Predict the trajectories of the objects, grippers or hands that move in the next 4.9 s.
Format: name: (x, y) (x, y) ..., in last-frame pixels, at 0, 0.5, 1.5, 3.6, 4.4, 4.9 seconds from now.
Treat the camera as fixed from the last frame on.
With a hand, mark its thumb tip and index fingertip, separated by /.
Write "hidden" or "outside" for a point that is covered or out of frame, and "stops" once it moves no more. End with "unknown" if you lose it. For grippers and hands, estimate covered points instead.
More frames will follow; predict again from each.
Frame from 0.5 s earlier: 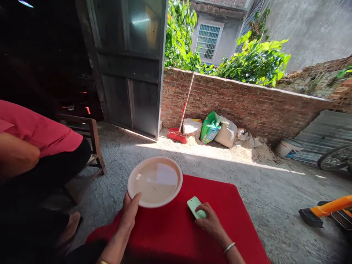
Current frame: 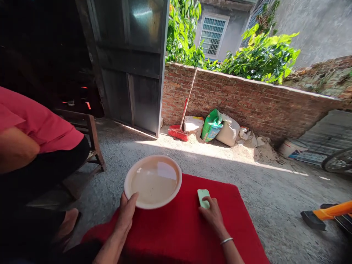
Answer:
light green scrub brush: (204, 199) (237, 192) (188, 186) hidden (184, 195) (174, 212)
right hand: (203, 208)/(202, 202) (229, 190)/(231, 191) (188, 193)/(189, 187) unknown

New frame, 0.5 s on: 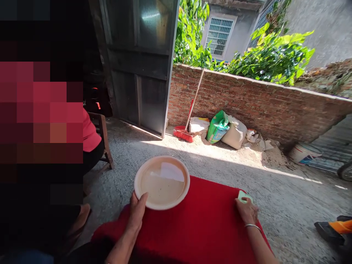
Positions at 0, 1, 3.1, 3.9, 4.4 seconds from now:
light green scrub brush: (245, 198) (195, 189) hidden (190, 198) (181, 215)
right hand: (237, 195)/(238, 196) (194, 195)/(195, 190) unknown

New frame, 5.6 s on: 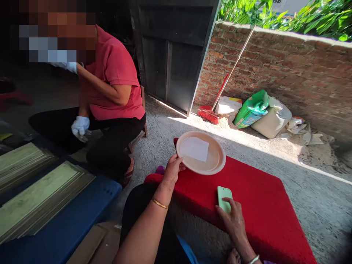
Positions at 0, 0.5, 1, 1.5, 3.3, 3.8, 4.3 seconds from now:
light green scrub brush: (224, 199) (231, 193) (190, 199) (285, 232) (237, 209) (206, 231) (258, 211)
right hand: (217, 205)/(220, 200) (224, 197)/(228, 195) (189, 214)/(187, 202) (273, 233)/(277, 235) (235, 222)/(236, 214) (215, 245)/(210, 233) (248, 213)/(252, 213)

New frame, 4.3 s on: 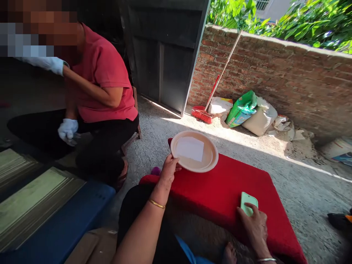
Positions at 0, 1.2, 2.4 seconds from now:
light green scrub brush: (249, 204) (221, 195) (225, 199)
right hand: (240, 207)/(244, 206) (216, 210)/(219, 199) (221, 213)/(222, 202)

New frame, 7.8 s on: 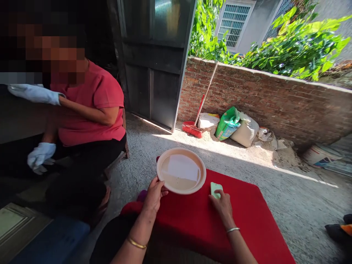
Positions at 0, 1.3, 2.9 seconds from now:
light green scrub brush: (217, 191) (281, 241) (254, 250)
right hand: (211, 195)/(213, 193) (267, 234)/(273, 238) (247, 259)/(250, 256)

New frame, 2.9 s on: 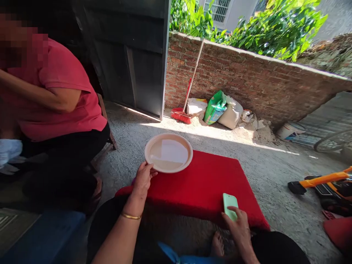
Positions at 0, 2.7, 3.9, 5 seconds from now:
light green scrub brush: (230, 206) (238, 192) (193, 212) (266, 206)
right hand: (225, 213)/(228, 210) (223, 192)/(226, 192) (194, 226)/(192, 218) (252, 202)/(257, 205)

